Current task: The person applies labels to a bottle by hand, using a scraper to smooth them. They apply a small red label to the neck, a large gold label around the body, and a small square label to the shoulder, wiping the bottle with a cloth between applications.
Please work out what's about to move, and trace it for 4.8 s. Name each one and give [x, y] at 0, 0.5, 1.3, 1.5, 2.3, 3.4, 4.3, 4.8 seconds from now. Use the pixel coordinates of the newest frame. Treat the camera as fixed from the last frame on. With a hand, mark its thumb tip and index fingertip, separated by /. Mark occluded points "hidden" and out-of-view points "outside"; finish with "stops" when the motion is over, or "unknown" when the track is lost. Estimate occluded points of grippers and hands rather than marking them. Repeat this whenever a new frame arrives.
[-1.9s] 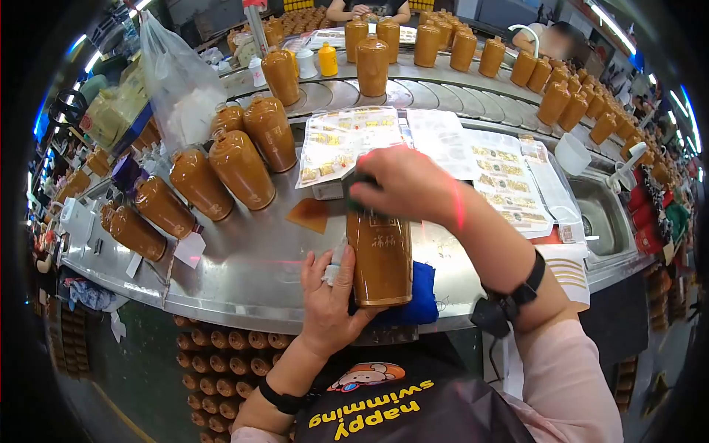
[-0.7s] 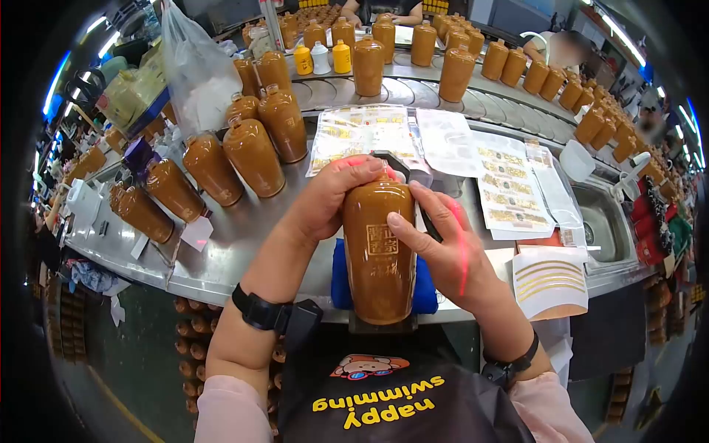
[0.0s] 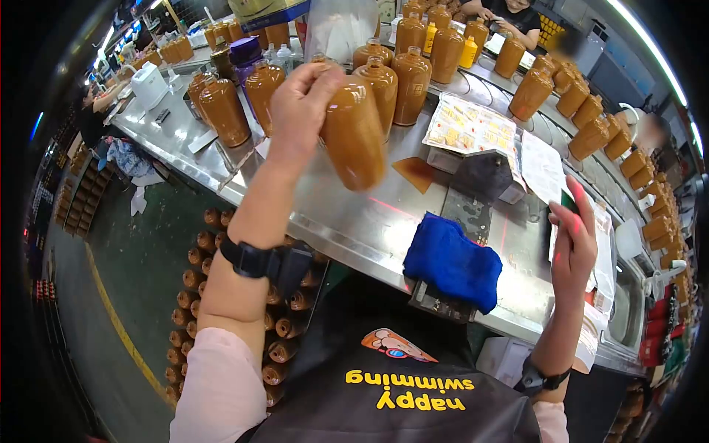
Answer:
brown ceramic bottle: [352, 127] [313, 127] stops
brown ceramic bottle: hidden [556, 94] [536, 91] [542, 140] [473, 216] [475, 223] stops
small white cloth: hidden [285, 81] [385, 112] [482, 129] hidden hidden hidden hidden
translucent white sheet: [542, 168] [542, 168] [542, 168] [542, 168] [542, 168] [531, 194] [544, 174] [544, 174]
left hand: [335, 70]/[340, 71] [305, 90]/[296, 80] [405, 143]/[402, 117] [484, 142]/[481, 121] [498, 186]/[487, 193] [496, 199]/[470, 178] [494, 197]/[469, 177] [486, 186]/[479, 186]
right hand: [567, 220]/[556, 201] [511, 67]/[507, 46] [553, 68]/[556, 74] [577, 82]/[569, 87] [560, 191]/[562, 196] [534, 158]/[547, 165] [544, 148]/[546, 144] [540, 148]/[541, 149]

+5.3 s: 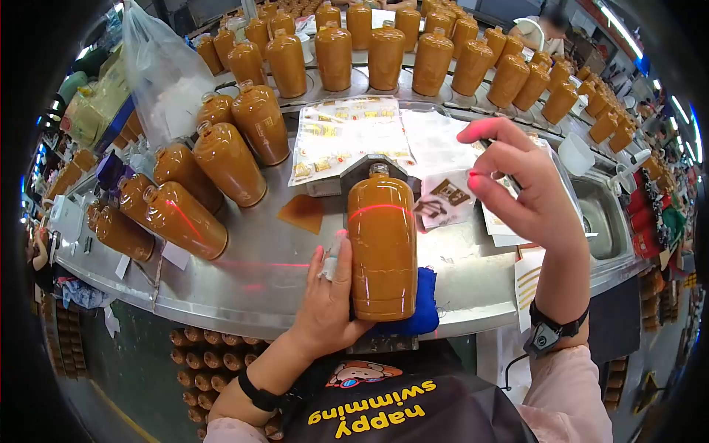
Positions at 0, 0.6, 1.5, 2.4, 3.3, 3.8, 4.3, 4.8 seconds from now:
brown ceramic bottle: [382, 246] [382, 248] [381, 247] [384, 246] [416, 251] [393, 241] [382, 246] [381, 245]
gold character label: [444, 199] [397, 239] [386, 234] [391, 232] [468, 205] [532, 177] [481, 205] [386, 229]
small white cloth: [328, 267] [329, 268] hidden hidden [391, 161] hidden hidden hidden
left hand: [383, 319]/[350, 243] [385, 321]/[343, 237] [392, 252]/[350, 201] [379, 239]/[353, 198] [419, 217]/[418, 183] [384, 225]/[365, 192] [354, 218]/[356, 194] [393, 254]/[342, 199]
right hand: [478, 185]/[489, 184] [416, 201]/[423, 197] [393, 196]/[408, 192] [415, 216]/[413, 191] [489, 188]/[495, 184] [534, 165]/[537, 166] [504, 185]/[509, 179] [393, 196]/[407, 191]

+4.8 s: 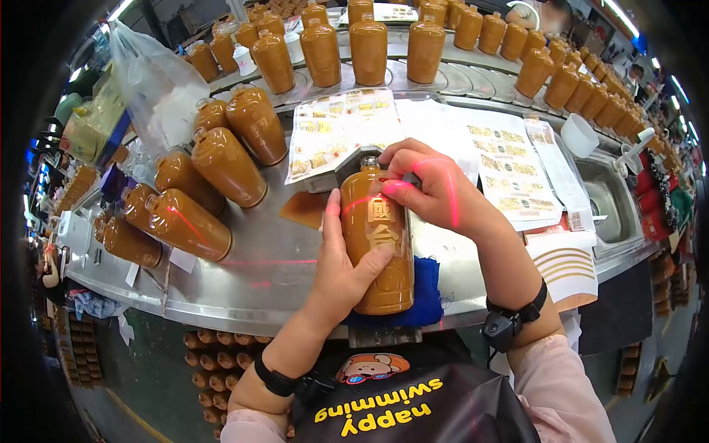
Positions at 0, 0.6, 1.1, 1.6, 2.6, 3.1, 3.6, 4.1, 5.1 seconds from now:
left hand: [389, 246]/[338, 193] [378, 239]/[340, 191] [370, 236]/[340, 191] [375, 238]/[343, 192] [366, 210]/[345, 182] [373, 228]/[341, 189] [359, 209]/[343, 180] [370, 180]/[357, 170] [361, 174]/[363, 153]
right hand: [387, 188]/[401, 182] [384, 191]/[398, 185] [409, 213]/[406, 175] [405, 242]/[408, 181] [394, 249]/[408, 181] stops

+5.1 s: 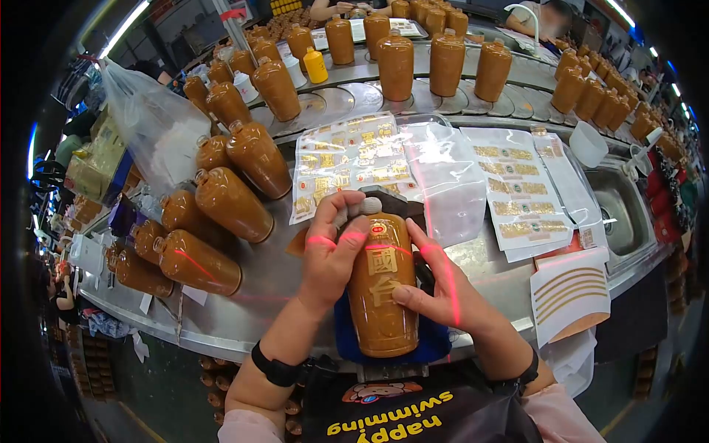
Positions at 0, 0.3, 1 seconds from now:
green scraper: [423, 274] [425, 271] [424, 228]
small white cloth: [368, 206] [358, 221] [359, 243]
left hand: [362, 221]/[363, 196] [370, 259]/[366, 224] [372, 275]/[375, 252]
right hand: [394, 296]/[412, 220] [402, 290]/[416, 223] [418, 211]/[420, 197]

